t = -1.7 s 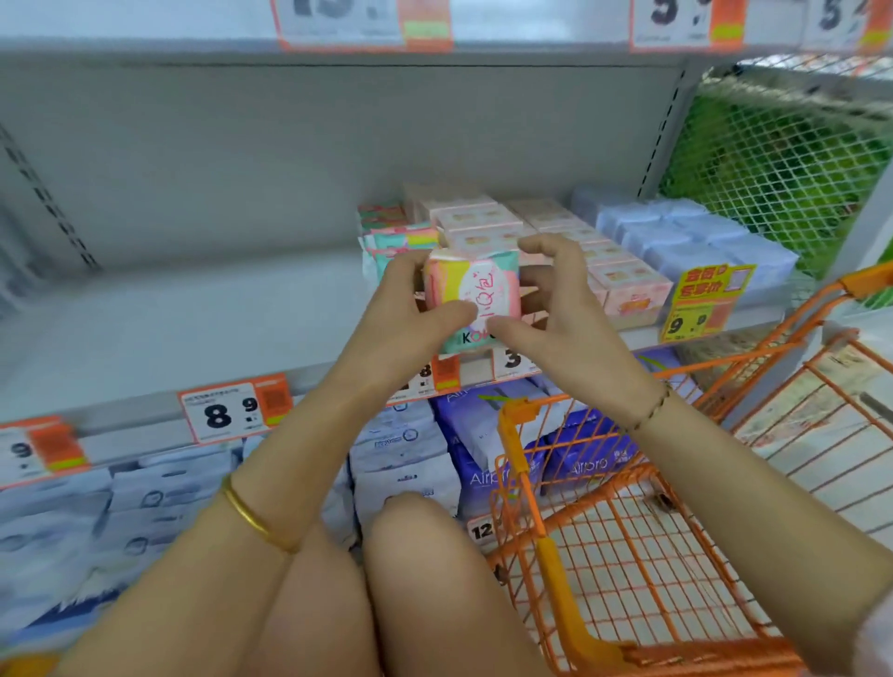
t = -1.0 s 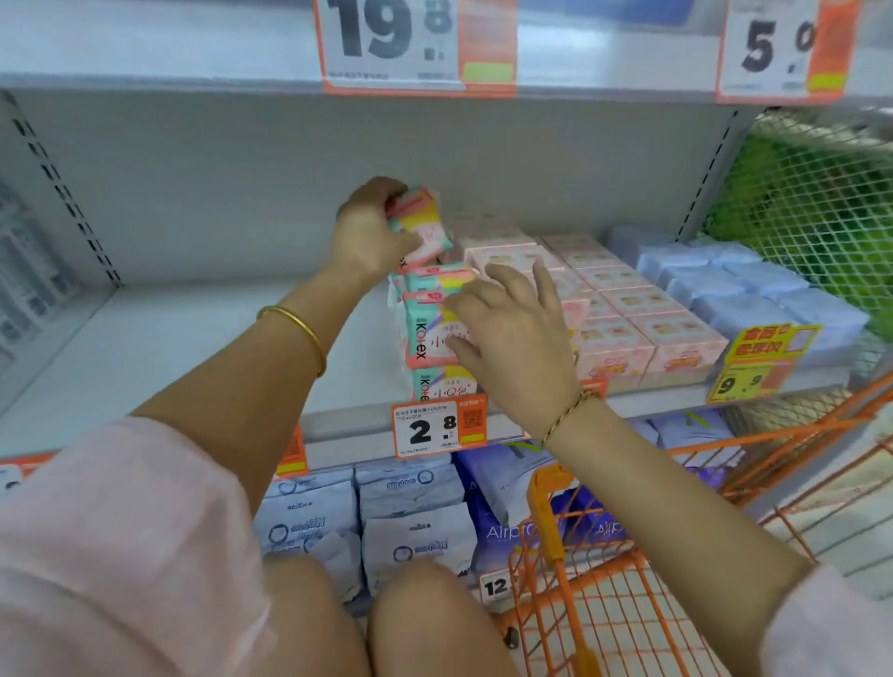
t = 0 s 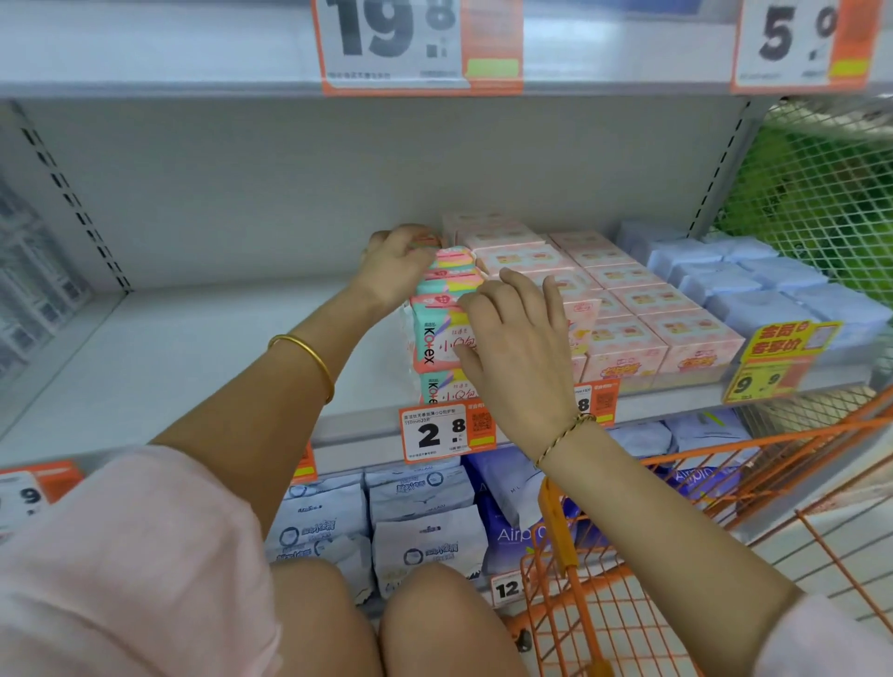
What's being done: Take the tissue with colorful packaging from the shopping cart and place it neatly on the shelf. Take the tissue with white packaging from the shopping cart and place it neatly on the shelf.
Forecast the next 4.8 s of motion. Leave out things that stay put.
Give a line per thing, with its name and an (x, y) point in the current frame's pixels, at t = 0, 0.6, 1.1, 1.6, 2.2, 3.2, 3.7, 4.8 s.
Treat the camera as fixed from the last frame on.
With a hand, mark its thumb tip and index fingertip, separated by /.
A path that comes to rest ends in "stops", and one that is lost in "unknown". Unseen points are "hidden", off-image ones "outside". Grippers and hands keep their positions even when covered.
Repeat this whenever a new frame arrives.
white tissue pack with mountain print: hidden outside outside outside outside (209, 410) (113, 494) (113, 494)
left hand: (433, 249)/(437, 231) (151, 510)/(147, 457) unknown
right hand: (472, 343)/(472, 311) (247, 482)/(195, 444) outside outside outside (268, 406)/(266, 349) (100, 508)/(29, 464) outside

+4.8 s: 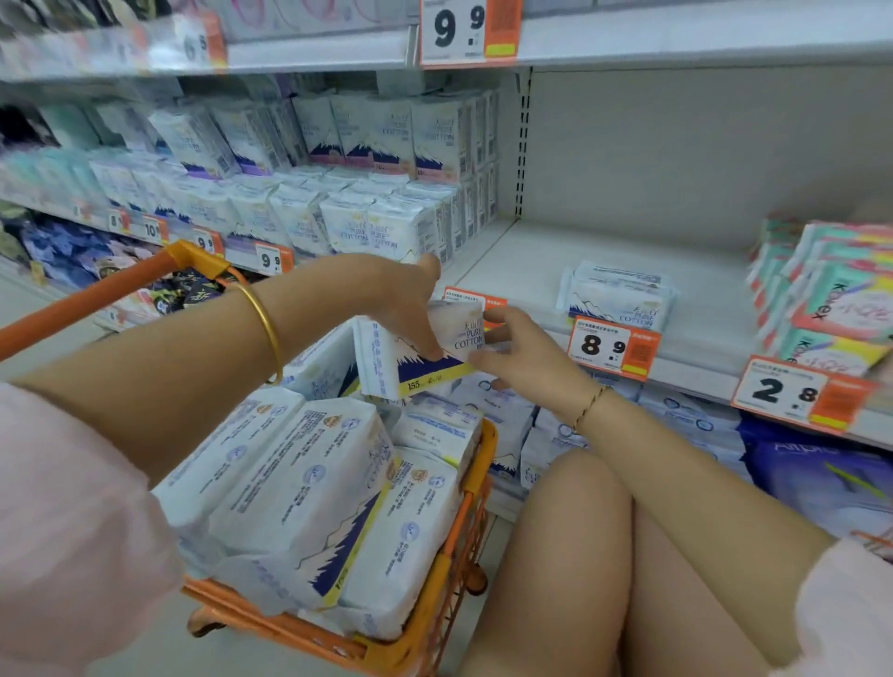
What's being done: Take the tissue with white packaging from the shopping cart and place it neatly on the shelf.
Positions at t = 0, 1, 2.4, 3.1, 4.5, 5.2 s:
white tissue pack with mountain print: (617, 297) (643, 305) (625, 290) (619, 291) (612, 295) (612, 295)
white tissue pack with mountain print: (419, 346) (723, 244) (733, 302) (707, 310) (718, 318) (718, 318)
white tissue pack with mountain print: (300, 500) (300, 500) (300, 500) (300, 500) (328, 467) (441, 387)
left hand: (440, 358)/(433, 272) (639, 303)/(654, 274) (593, 307)/(637, 252) (599, 316)/(643, 260) (369, 491)/(301, 452) (438, 423)/(444, 294)
right hand: (459, 354)/(474, 315) (731, 264)/(750, 210) (688, 331)/(702, 270) (713, 320)/(697, 276) (371, 439)/(328, 370) (470, 405)/(433, 302)

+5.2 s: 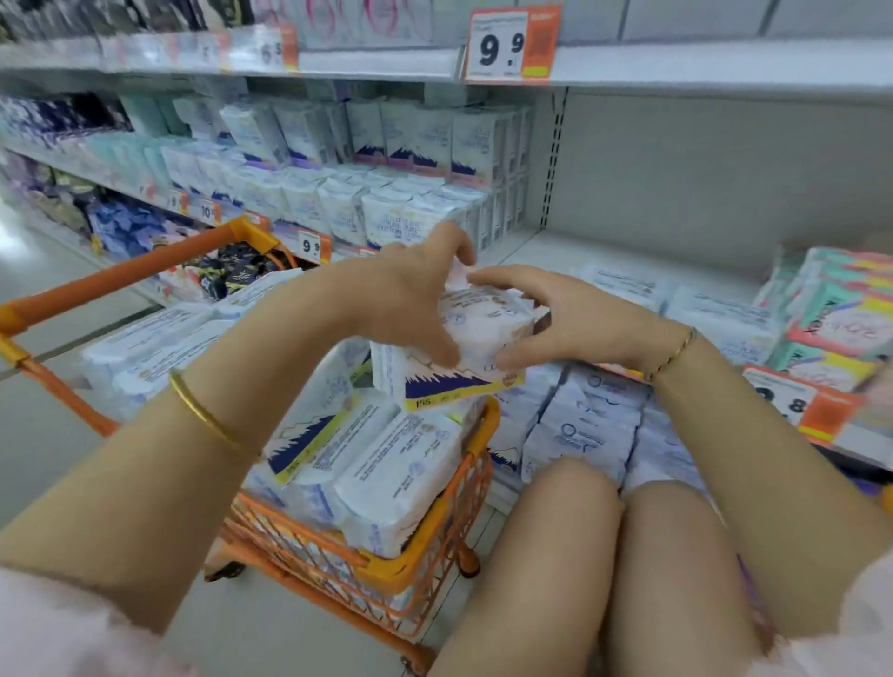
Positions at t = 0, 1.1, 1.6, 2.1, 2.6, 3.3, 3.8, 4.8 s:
white tissue pack with mountain print: (458, 345) (617, 269) (633, 266) stops
white tissue pack with mountain print: hidden hidden hidden (368, 317) (415, 290) (716, 230) (713, 279) (706, 277)
white tissue pack with mountain print: (281, 292) (281, 292) (281, 292) (281, 292) hidden hidden hidden (318, 315)
left hand: (452, 371)/(467, 267) (585, 261)/(592, 258) (491, 246)/(472, 234) (391, 333)/(362, 293) (418, 312)/(410, 245) (637, 268)/(636, 244) (640, 276)/(635, 261) (359, 273)/(325, 268)
right hand: (480, 362)/(458, 276) (646, 269)/(642, 266) (532, 257)/(527, 239) (409, 323)/(408, 304) (439, 306)/(448, 256) (742, 246)/(743, 207) (736, 283)/(717, 273) (441, 299)/(416, 277)

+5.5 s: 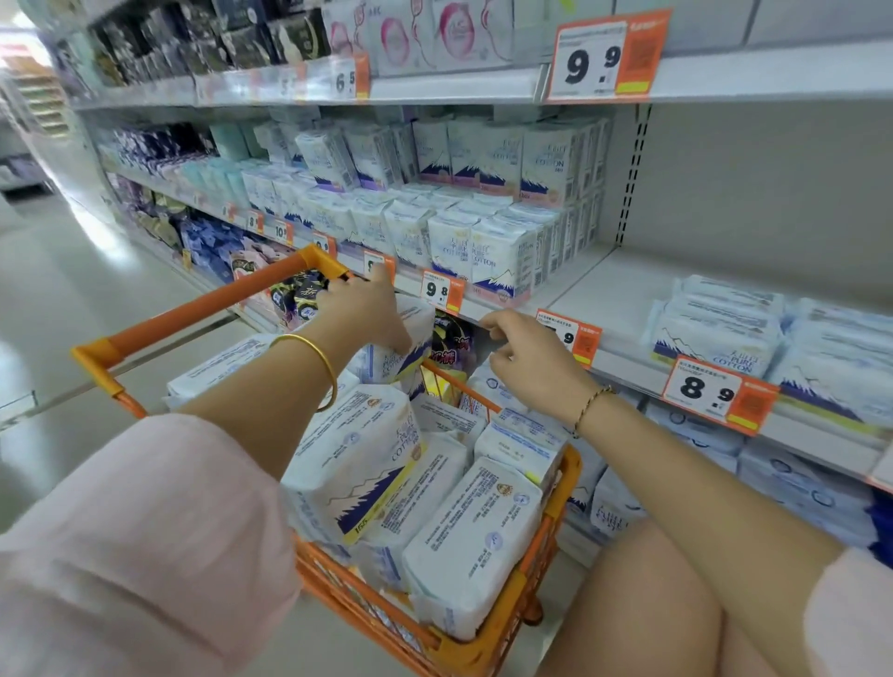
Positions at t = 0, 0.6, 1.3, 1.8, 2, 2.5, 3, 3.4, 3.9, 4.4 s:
white tissue pack with mountain print: (395, 339) (783, 206) (730, 275) stops
white tissue pack with mountain print: hidden hidden hidden (351, 326) (350, 327) (346, 330) (581, 258) (827, 216) (841, 278) (880, 300)
left hand: (405, 352)/(374, 279) (728, 244)/(740, 193) (732, 314)/(729, 297) (632, 275)/(617, 273) (478, 293)/(459, 275) (353, 352)/(320, 307) (541, 283)/(539, 234) (772, 248)/(765, 190) (756, 289)/(748, 277) (734, 275)/(729, 258)
right hand: (497, 347)/(478, 314) (763, 247)/(812, 176) (761, 283)/(769, 266) (679, 266)/(670, 245) (541, 308)/(527, 286) (460, 346)/(449, 320) (573, 305)/(578, 237) (846, 246)/(867, 186) (872, 289)/(867, 265) (819, 286)/(801, 262)

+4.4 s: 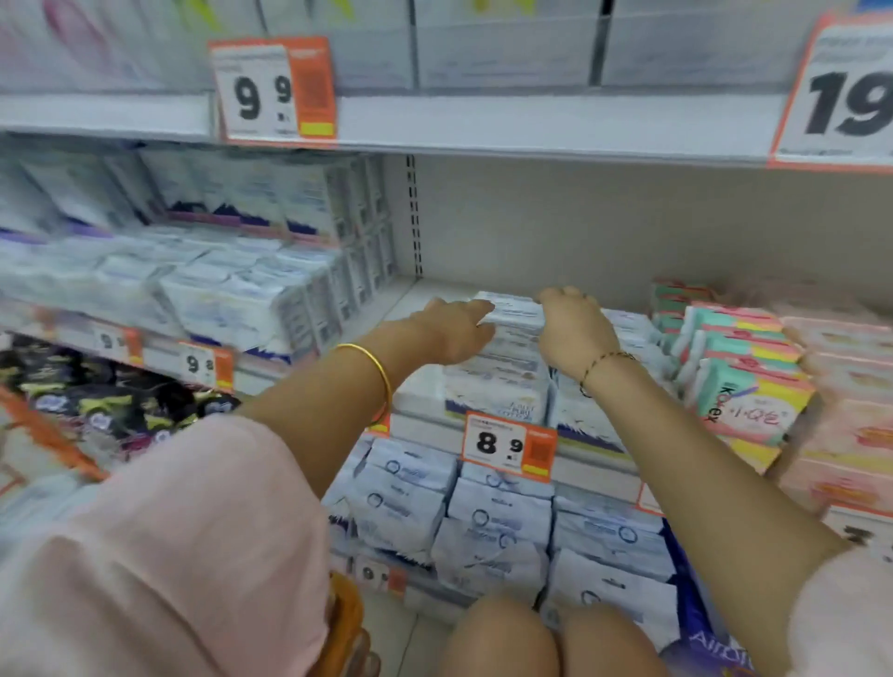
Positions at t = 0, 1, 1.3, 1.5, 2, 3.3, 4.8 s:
white tissue pack with mountain print: hidden outside (72, 628) (237, 483) (496, 266) (512, 291) (512, 291)
white tissue pack with mountain print: outside outside outside outside hidden hidden (489, 374)
left hand: (493, 324)/(492, 302) outside/(50, 595) outside/(85, 514) (252, 546)/(229, 399) (449, 317)/(424, 260) (294, 487)/(263, 498) (462, 274)/(474, 325)
right hand: (565, 324)/(551, 299) (148, 596)/(122, 559) (165, 569)/(124, 505) (240, 551)/(228, 393) (521, 294)/(527, 233) (356, 430)/(330, 399) (504, 369)/(517, 332)

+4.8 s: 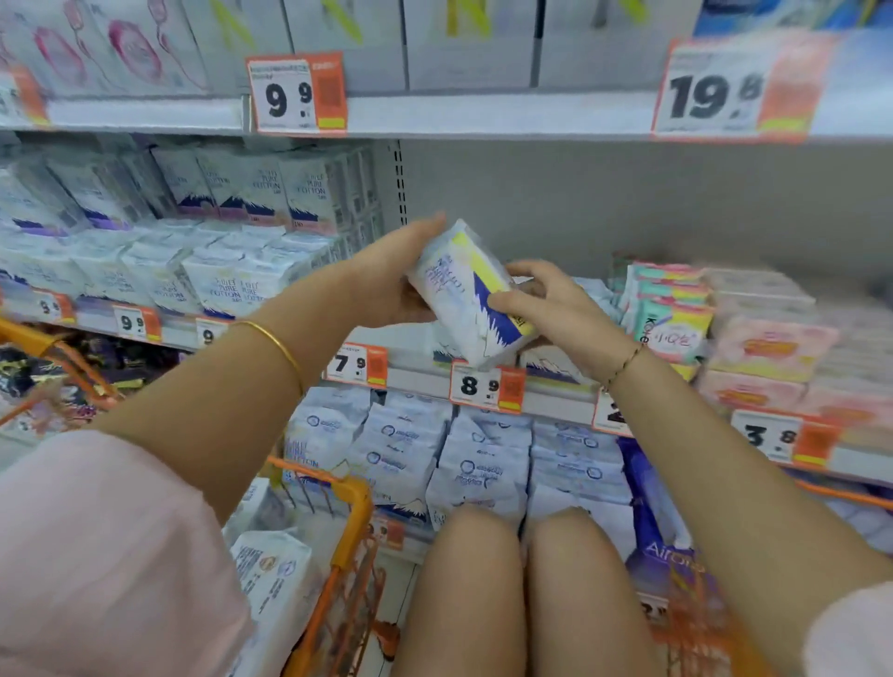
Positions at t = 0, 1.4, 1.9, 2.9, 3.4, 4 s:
white tissue pack with mountain print: (470, 293) (555, 234) (555, 261) hidden hidden (569, 270)
white tissue pack with mountain print: hidden hidden hidden outside outside (387, 316)
left hand: (449, 228)/(460, 267) (498, 267)/(503, 251) (503, 270)/(504, 263) (4, 521)/outside (51, 588)/(20, 499) (375, 340)/(371, 264)
right hand: (482, 297)/(492, 273) (573, 235)/(577, 209) (570, 269)/(565, 274) (164, 470)/(141, 434) (151, 478)/(124, 446) (388, 341)/(383, 262)

